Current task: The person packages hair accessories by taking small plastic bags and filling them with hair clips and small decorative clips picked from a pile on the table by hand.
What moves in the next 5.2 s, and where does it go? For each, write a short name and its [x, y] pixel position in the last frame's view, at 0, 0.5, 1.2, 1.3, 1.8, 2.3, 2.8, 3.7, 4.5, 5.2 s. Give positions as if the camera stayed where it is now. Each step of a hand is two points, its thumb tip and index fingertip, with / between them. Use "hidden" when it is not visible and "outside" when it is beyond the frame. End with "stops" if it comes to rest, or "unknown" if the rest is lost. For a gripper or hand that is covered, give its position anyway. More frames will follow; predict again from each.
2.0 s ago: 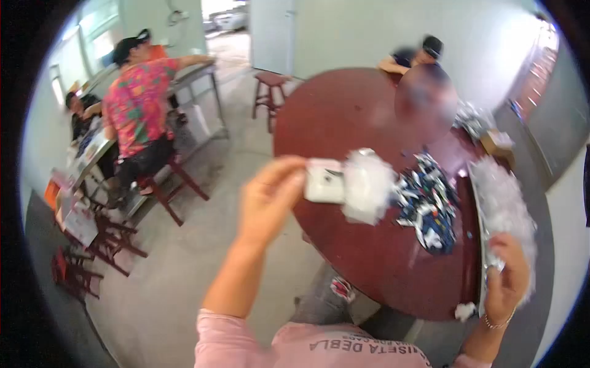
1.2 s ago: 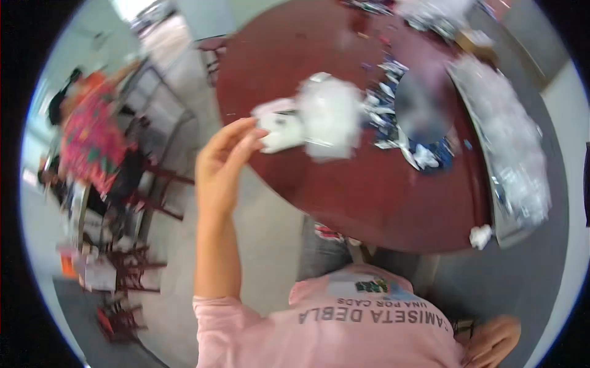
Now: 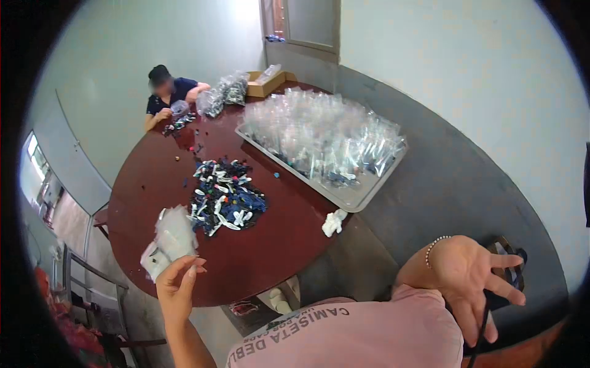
left hand: [194, 270]/[195, 258] [209, 261]/[211, 249] [251, 273]/[256, 258] [251, 279]/[254, 263] unknown
right hand: [484, 297]/[483, 347] [443, 300]/[449, 341] [526, 270]/[536, 313] [529, 269]/[537, 314] unknown

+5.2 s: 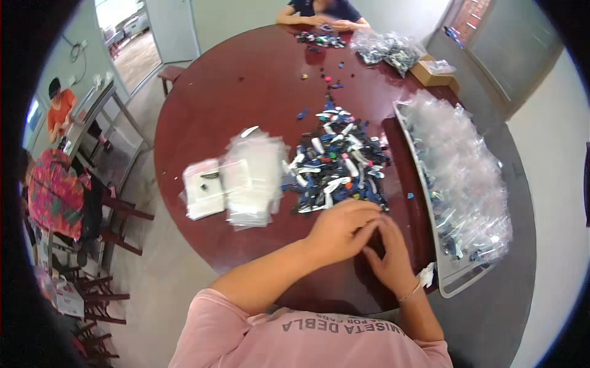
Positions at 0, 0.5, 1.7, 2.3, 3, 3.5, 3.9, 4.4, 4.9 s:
small black claw clip: [204, 187] [204, 187] [204, 187] [204, 187] [204, 187] [204, 187] [204, 187] [205, 185] [204, 172]
left hand: [373, 223]/[377, 215] [381, 277]/[370, 269] [324, 216]/[324, 206] [315, 198]/[314, 195] [304, 181]/[299, 182] [316, 203]/[311, 199] [313, 194]/[317, 175] [316, 198]/[320, 182] [316, 195]/[320, 182]
right hand: [368, 248]/[378, 220] [332, 169]/[332, 153] [303, 85]/[305, 82] [327, 139]/[325, 140] [308, 148]/[310, 146] [228, 181]/[222, 169] [207, 188]/[208, 175] [211, 186]/[203, 180] [213, 174]/[205, 170]

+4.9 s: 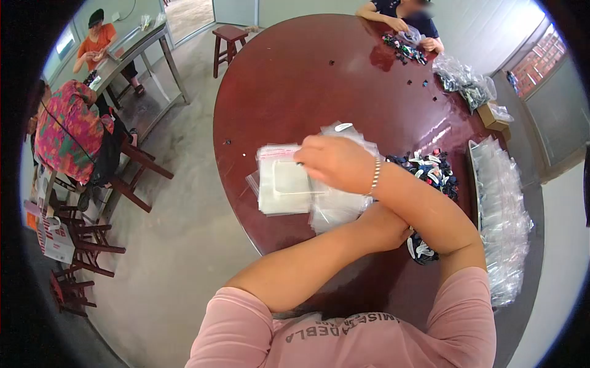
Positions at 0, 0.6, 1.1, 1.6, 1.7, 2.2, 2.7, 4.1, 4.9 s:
pile of mixed hair clips: [424, 195] [424, 195] [424, 195] [424, 195] [424, 195] [427, 204] [423, 208] [415, 204] [428, 195]
white snap hair clip: [344, 127] [338, 125] [419, 155] hidden hidden hidden hidden hidden hidden
small dark decorative clip: [228, 142] [228, 142] [228, 142] [234, 148] [239, 139] hidden hidden hidden hidden
left hand: [420, 224]/[425, 211] [416, 220]/[406, 219] [339, 163]/[335, 159] [237, 136]/[233, 136] [248, 134]/[245, 135] [434, 210]/[434, 174] [438, 190]/[439, 180] [411, 213]/[426, 181] [426, 243]/[443, 222]
right hand: [313, 169]/[303, 161] [347, 126]/[343, 124] [420, 155]/[419, 151] [451, 210]/[454, 202] [452, 218]/[455, 212] [439, 216]/[454, 204] [450, 200]/[451, 193] [454, 217]/[450, 211] [437, 241]/[456, 218]

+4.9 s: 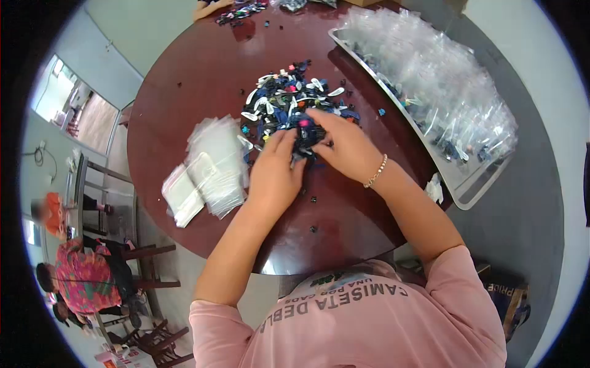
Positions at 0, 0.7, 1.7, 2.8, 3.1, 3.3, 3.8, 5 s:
clear zip bag: hidden hidden hidden hidden hidden [209, 146] [271, 105] [305, 136]
left hand: [301, 159]/[294, 130] [312, 222]/[316, 205] [243, 183]/[235, 172] [227, 153]/[224, 157] [222, 148]/[221, 154] [227, 148]/[224, 151] [250, 118]/[255, 119] [290, 144]/[292, 140]
right hand: [318, 147]/[312, 112] [334, 142]/[326, 121] [323, 126]/[321, 120] [316, 136]/[312, 132] unknown

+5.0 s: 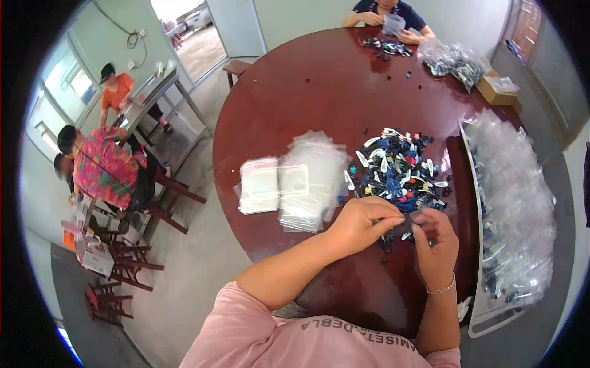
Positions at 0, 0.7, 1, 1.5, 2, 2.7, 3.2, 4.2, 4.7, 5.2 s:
clear zip bag: [410, 221] [412, 229] [407, 232] [419, 239] [413, 249] [414, 233] [413, 239] [376, 176] [382, 198] [386, 198]
left hand: [395, 220]/[398, 217] [394, 219]/[397, 214] [394, 222]/[396, 215] [395, 232]/[401, 224] [394, 244]/[408, 231] [377, 232]/[404, 213] [391, 241]/[406, 226] [372, 195]/[370, 179] [380, 213]/[385, 197] [387, 223]/[394, 209]
right hand: [415, 228]/[422, 212] [405, 238]/[406, 223] [407, 236]/[403, 226] [403, 242]/[397, 231] [403, 245]/[400, 243] [399, 242]/[397, 231] [403, 247]/[395, 238] [348, 236]/[343, 223] [399, 200]/[398, 187] [401, 201]/[401, 185]

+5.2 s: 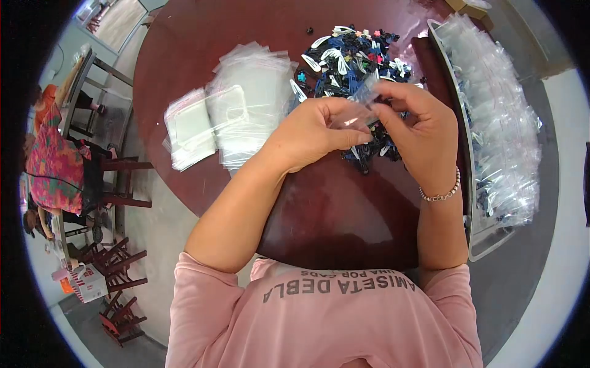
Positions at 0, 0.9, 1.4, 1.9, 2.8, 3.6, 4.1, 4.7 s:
clear zip bag: [358, 106] [291, 54] [292, 51] [315, 61] [328, 71] [352, 92] [349, 88] [287, 51]
blue snap hair clips: hidden hidden hidden hidden [400, 107] [357, 86] [350, 111] [294, 83]
left hand: [364, 140]/[370, 120] [307, 65]/[314, 65] [307, 63]/[312, 65] [328, 77]/[331, 78] [337, 88]/[341, 87] [361, 125]/[364, 110] [357, 119]/[367, 111] [291, 55]/[311, 57]
right hand: [380, 108]/[378, 86] [364, 133]/[359, 122] [387, 103]/[386, 95] [398, 98]/[396, 90] [405, 113]/[404, 103] [372, 89]/[369, 75] [383, 68]/[382, 59] [350, 132]/[350, 117]

